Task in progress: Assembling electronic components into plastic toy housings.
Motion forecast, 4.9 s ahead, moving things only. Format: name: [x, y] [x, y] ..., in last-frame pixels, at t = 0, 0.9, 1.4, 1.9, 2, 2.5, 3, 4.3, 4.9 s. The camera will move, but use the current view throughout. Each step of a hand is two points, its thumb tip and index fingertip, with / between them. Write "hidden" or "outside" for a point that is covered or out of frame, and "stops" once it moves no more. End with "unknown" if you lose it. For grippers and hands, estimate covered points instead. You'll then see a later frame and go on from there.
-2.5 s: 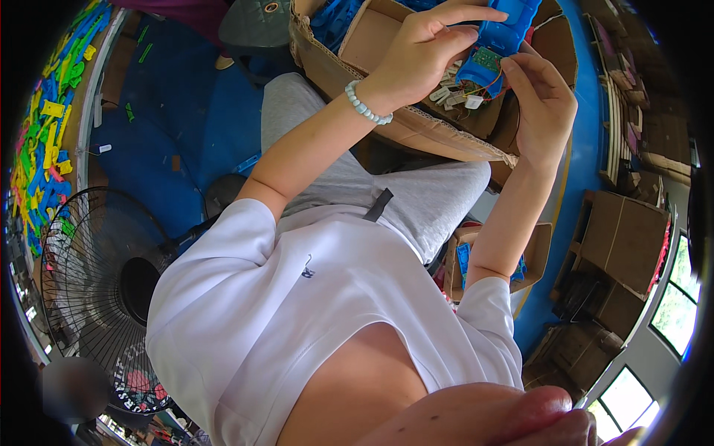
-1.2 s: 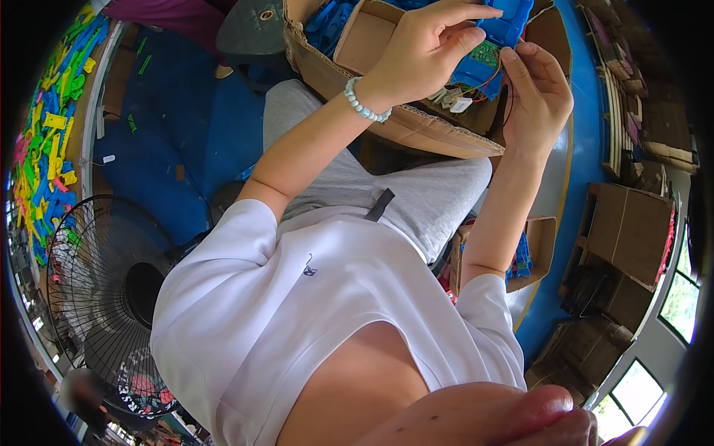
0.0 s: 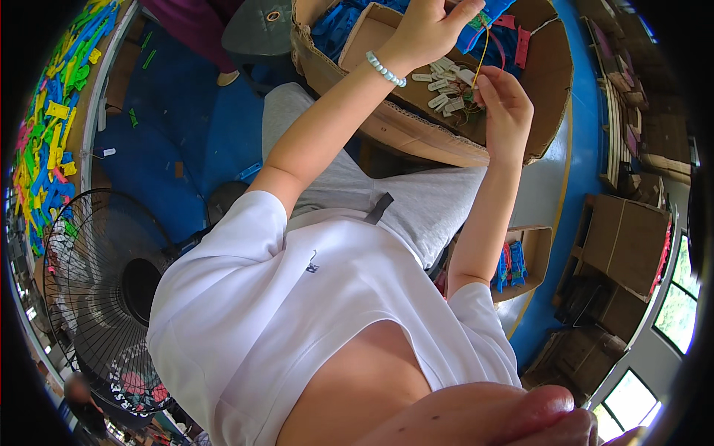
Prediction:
blue plastic toy housing: [486, 13] [498, 61] [495, 74] [513, 91] [510, 80] [496, 64] [487, 64] [505, 271] [509, 264]
green circuit board with wires and white tab: [479, 20] [477, 96] [474, 100] [485, 120] [485, 109] [472, 90] [476, 78] hidden hidden
left hand: outside [490, 70]/[502, 43] [489, 69]/[510, 63] [493, 66]/[515, 101] [494, 63]/[512, 96] [485, 65]/[485, 47] [483, 45]/[494, 45] outside outside
right hand: [480, 77]/[480, 68] [555, 43]/[556, 33] [538, 41]/[538, 25] [529, 48]/[535, 37] [512, 47]/[515, 35] [512, 57]/[510, 46] [486, 88]/[493, 80] [499, 293]/[506, 288] [507, 79]/[505, 77]

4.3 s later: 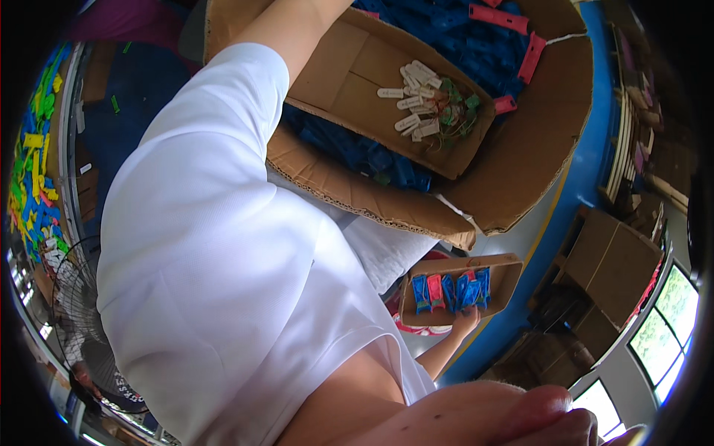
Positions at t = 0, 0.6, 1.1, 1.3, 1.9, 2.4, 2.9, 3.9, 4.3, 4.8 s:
blue plastic toy housing: hidden hidden hidden hidden hidden [478, 32] outside [438, 36] [462, 73] [496, 125]
green circuit board with wires and white tab: hidden hidden hidden hidden [491, 87] [474, 71] [459, 49] [520, 76] [466, 131] [465, 142]
left hand: outside outside outside outside [383, 4]/outside [477, 69]/[481, 22] [444, 47]/[441, 4] [482, 95]/[480, 45] [464, 37]/[518, 24] [456, 122]/[505, 62]
right hand: [458, 312]/[466, 308] [501, 113]/[501, 107] [494, 105]/[496, 105] [489, 102]/[492, 105] [493, 90]/[501, 85] [478, 76]/[484, 60] [478, 63]/[494, 41] [512, 96]/[526, 81] [493, 152]/[497, 131] [494, 166]/[508, 149]

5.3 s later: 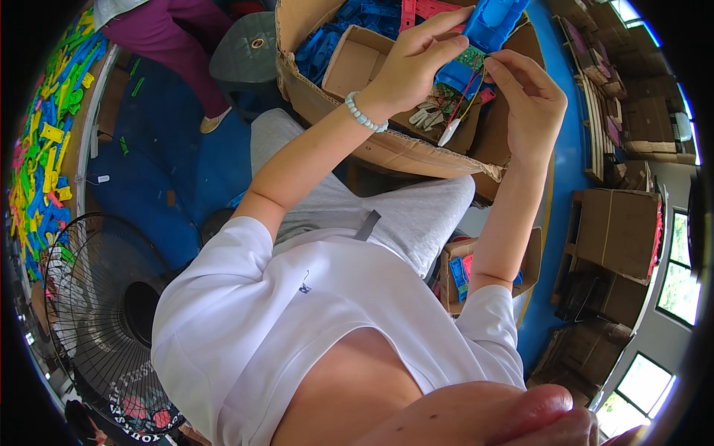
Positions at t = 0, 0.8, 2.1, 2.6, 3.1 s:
blue plastic toy housing: [483, 39] [483, 39] [450, 30] [470, 86] [493, 106]
green circuit board with wires and white tab: [472, 58] [471, 57] [444, 46] [456, 109] [466, 133]
left hand: [466, 38]/[475, 14] [464, 45]/[476, 23] [450, 21]/[459, 13] [465, 68]/[488, 74] [472, 86]/[495, 118]
right hand: [492, 64]/[493, 52] [493, 62]/[499, 46] [495, 85]/[505, 72] [515, 48]/[518, 45] [516, 68]/[515, 57]

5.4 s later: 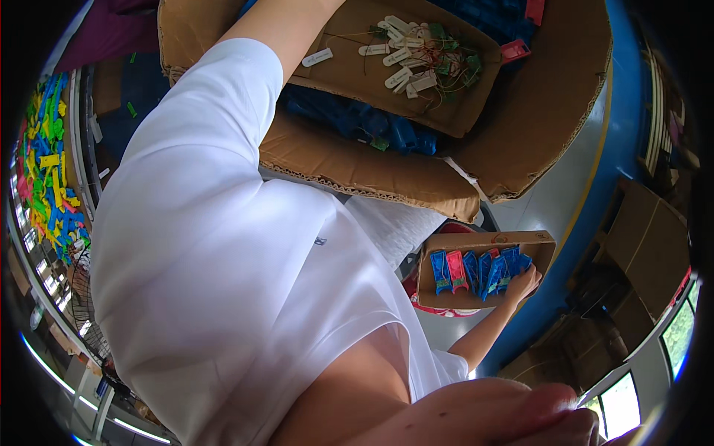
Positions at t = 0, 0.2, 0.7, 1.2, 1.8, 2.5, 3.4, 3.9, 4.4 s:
blue plastic toy housing: [515, 265] [524, 267] [482, 280] hidden hidden hidden hidden hidden hidden
pink plastic toy housing: hidden hidden hidden hidden outside [325, 48] [287, 69] [305, 67] [272, 83]
green circuit board with wires and white tab: hidden hidden hidden [407, 30] [358, 39] [333, 67] [297, 97] [318, 85] [318, 53]
left hand: outside outside outside outside [279, 55]/[260, 6] [275, 46]/outside [268, 90]/[264, 28] [268, 71]/[290, 16] [217, 61]/outside
right hand: [523, 270]/[530, 263] [531, 271]/[540, 264] [418, 30]/[417, 22] [408, 34]/[410, 26] [370, 38]/[366, 23] [357, 65]/[367, 38] [321, 100]/[348, 49] [347, 86]/[378, 30] [398, 85]/[419, 28]

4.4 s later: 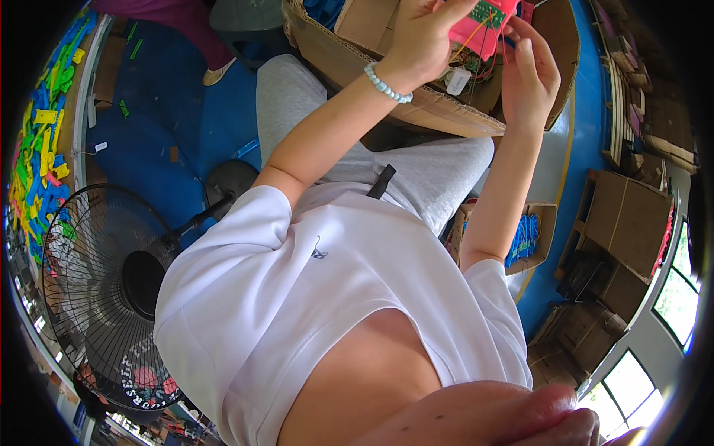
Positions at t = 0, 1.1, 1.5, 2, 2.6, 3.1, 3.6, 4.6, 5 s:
pink plastic toy housing: [486, 13] [476, 34] [493, 45] [490, 54] [509, 73] [536, 147] [487, 237] stops
green circuit board with wires and white tab: [486, 14] [460, 53] [471, 70] [469, 74] [481, 90] hidden hidden hidden hidden
left hand: outside [472, 26]/[486, 21] [482, 44]/[494, 34] [470, 27]/[507, 48] [499, 66]/[498, 59] [510, 148]/[521, 120] [497, 126]/[511, 121] outside outside
right hand: [510, 42]/[514, 21] [539, 17]/[545, 12] [543, 25]/[552, 18] [530, 36]/[539, 16] [513, 77]/[513, 53] [539, 150]/[548, 136] [496, 238]/[498, 231] [515, 245]/[517, 244] [536, 66]/[534, 60]

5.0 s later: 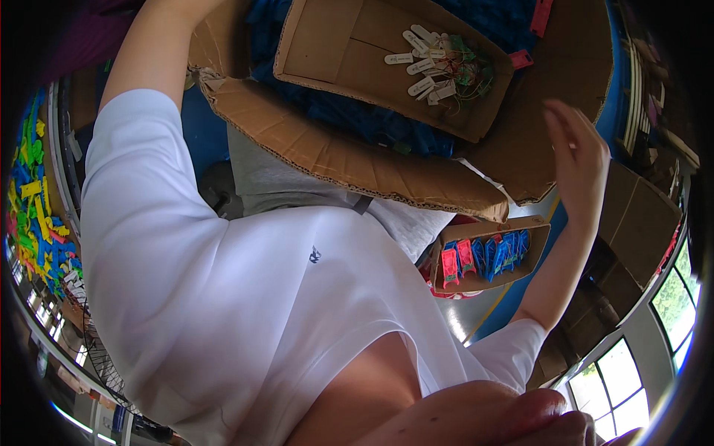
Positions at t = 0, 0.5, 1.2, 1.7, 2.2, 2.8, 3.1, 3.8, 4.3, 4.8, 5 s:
pink plastic toy housing: hidden hidden [486, 18] [425, 88] [449, 116] [476, 75] [464, 86] [456, 99] [489, 125] [478, 139] [430, 87]
green circuit board with wires and white tab: hidden [497, 68] [514, 80] [501, 118] [552, 121] [465, 113] [462, 100] [439, 125] [474, 135] [478, 106] [416, 109]
right hand: [556, 125]/[556, 113] [499, 68]/[504, 65] [533, 85]/[536, 62] [531, 123]/[570, 106] [555, 141]/[569, 123] [490, 118]/[505, 93] [492, 105]/[509, 81] [472, 129]/[499, 92] [514, 135]/[532, 98] [470, 107]/[480, 90] [559, 139]/[578, 130]

